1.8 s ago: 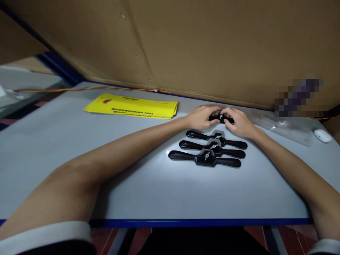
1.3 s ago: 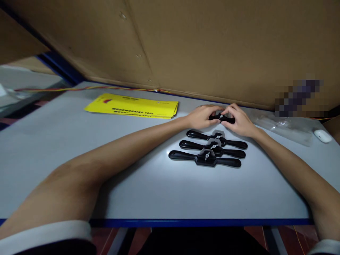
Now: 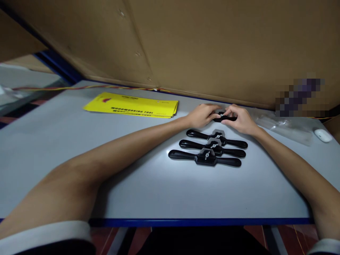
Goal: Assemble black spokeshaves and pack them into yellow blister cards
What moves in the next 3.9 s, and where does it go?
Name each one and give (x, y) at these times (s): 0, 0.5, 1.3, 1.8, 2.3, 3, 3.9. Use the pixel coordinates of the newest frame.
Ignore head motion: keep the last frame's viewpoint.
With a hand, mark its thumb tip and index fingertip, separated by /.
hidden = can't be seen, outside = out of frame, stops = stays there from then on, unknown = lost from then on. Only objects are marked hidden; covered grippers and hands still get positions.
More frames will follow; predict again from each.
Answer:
right hand: (221, 122)/(225, 118) (222, 122)/(223, 118) (221, 122)/(225, 119) (227, 117)/(228, 114) (227, 117)/(229, 117) (223, 122)/(226, 119) (222, 122)/(225, 121)

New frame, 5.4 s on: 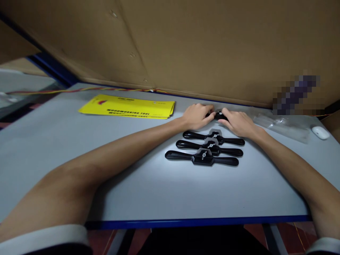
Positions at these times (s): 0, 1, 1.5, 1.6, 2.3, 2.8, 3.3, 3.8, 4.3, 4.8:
black spokeshave: (218, 116) (218, 115) (220, 119) (220, 119) (221, 119) (220, 118) (220, 119) (228, 115) (227, 112) (225, 118)
clear plastic blister shell: (278, 123) (278, 123) (279, 121) (279, 120) (271, 106) (241, 128) (240, 127) (225, 110) (226, 114) (227, 120)
left hand: (215, 114)/(212, 115) (214, 113)/(210, 117) (214, 115)/(209, 118) (214, 115)/(210, 118) (212, 116)/(213, 115) (210, 120)/(216, 114) (208, 119)/(214, 115) (218, 114)/(215, 114) (217, 105)/(212, 93) (215, 109)/(217, 103)
right hand: (219, 121)/(223, 119) (221, 117)/(224, 116) (266, 113)/(271, 109) unknown

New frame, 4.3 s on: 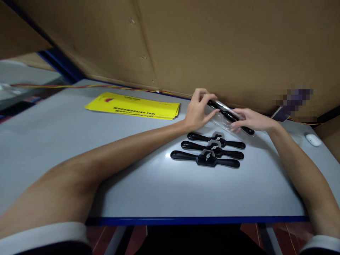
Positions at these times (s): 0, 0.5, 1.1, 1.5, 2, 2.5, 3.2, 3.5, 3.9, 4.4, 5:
black spokeshave: (229, 116) (226, 122) (224, 118) (225, 115) (224, 117) (224, 118) stops
clear plastic blister shell: (229, 118) (229, 124) (225, 119) (225, 116) (223, 119) stops
yellow backing card: (134, 105) (134, 105) (134, 105) (134, 105) (134, 105) (141, 106) (143, 100) (151, 91) (153, 102) (155, 114) (155, 111)
left hand: (220, 110)/(216, 98) (218, 113)/(219, 108) (219, 116)/(214, 107) (212, 101)/(212, 100) (182, 99)/(163, 98) (175, 110)/(167, 103) (182, 103)/(175, 100) (190, 96)/(186, 95) (194, 108)/(188, 108) (193, 113)/(185, 112) (197, 112)/(190, 113)
right hand: (230, 126)/(222, 117) (229, 124)/(225, 122) (228, 115)/(226, 109) (226, 119)/(227, 108) (221, 125)/(226, 109) (222, 125)/(223, 112) stops

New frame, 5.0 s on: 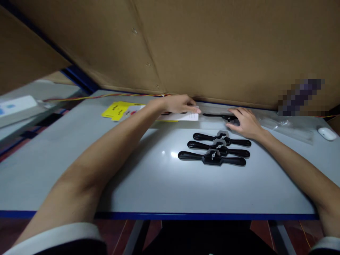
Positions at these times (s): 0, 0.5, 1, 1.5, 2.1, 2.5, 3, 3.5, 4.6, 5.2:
yellow backing card: (161, 115) (161, 116) (161, 117) (161, 119) (160, 121) (161, 120) (167, 119) (169, 117) (182, 120) (187, 124)
left hand: (201, 112)/(194, 114) (201, 114)/(196, 111) (201, 114)/(193, 115) (201, 118)/(190, 118) (201, 119)/(190, 118) (200, 119)/(188, 118) (208, 117)/(197, 113) (199, 106)/(201, 101) (210, 103)/(206, 108) (219, 109)/(212, 114)

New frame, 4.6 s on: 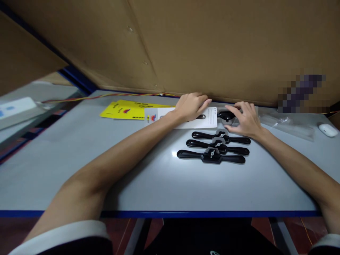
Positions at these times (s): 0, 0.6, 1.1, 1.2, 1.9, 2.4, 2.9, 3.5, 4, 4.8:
black spokeshave: (226, 115) (226, 117) (220, 113) (219, 113) (223, 114) (229, 115) (232, 114) hidden hidden hidden
clear plastic blister shell: (226, 118) (227, 119) (222, 117) (222, 117) (225, 120) (230, 120) (234, 119) hidden hidden hidden
yellow backing card: (181, 118) (186, 123) (180, 115) (179, 114) (185, 116) (190, 116) (193, 117) (203, 112) (205, 112) (213, 111)
left hand: (209, 101)/(205, 106) (218, 107)/(211, 113) (217, 104)/(203, 109) (214, 107)/(203, 109) (215, 116)/(206, 110) (224, 115)/(206, 108) (218, 116)/(210, 109) (188, 115)/(187, 111) (191, 116)/(186, 111) (201, 111)/(186, 108)
right hand: (226, 124)/(224, 107) (224, 126)/(222, 110) (229, 116)/(230, 101) (234, 113)/(235, 99) (234, 114)/(234, 111) (225, 117)/(230, 112) (222, 117)/(231, 110) (230, 115)/(237, 95) (229, 114)/(234, 107) (236, 109)/(234, 107)

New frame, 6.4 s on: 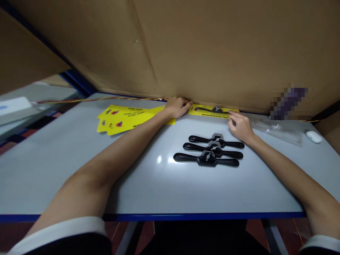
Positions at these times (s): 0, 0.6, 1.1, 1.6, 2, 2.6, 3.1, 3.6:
black spokeshave: (216, 141) (216, 141) (217, 142) (217, 132) (218, 133) (217, 133) (218, 128) (217, 126)
clear plastic blister shell: (275, 128) (273, 127) (253, 118) (214, 122) (219, 125) (218, 127) (218, 123) (214, 111)
left hand: (191, 103)/(185, 110) (190, 111)/(180, 116) (199, 138)/(193, 133) (203, 131)/(196, 130) (200, 132)/(194, 131) (200, 136)/(193, 131) (197, 127)/(192, 131) (192, 120)/(192, 123)
right hand: (230, 119)/(223, 116) (265, 125)/(262, 120) (247, 119)/(249, 114) (219, 126)/(217, 118) (234, 139)/(231, 123) (236, 132)/(230, 127) (236, 132)/(230, 126) (237, 130)/(233, 124)

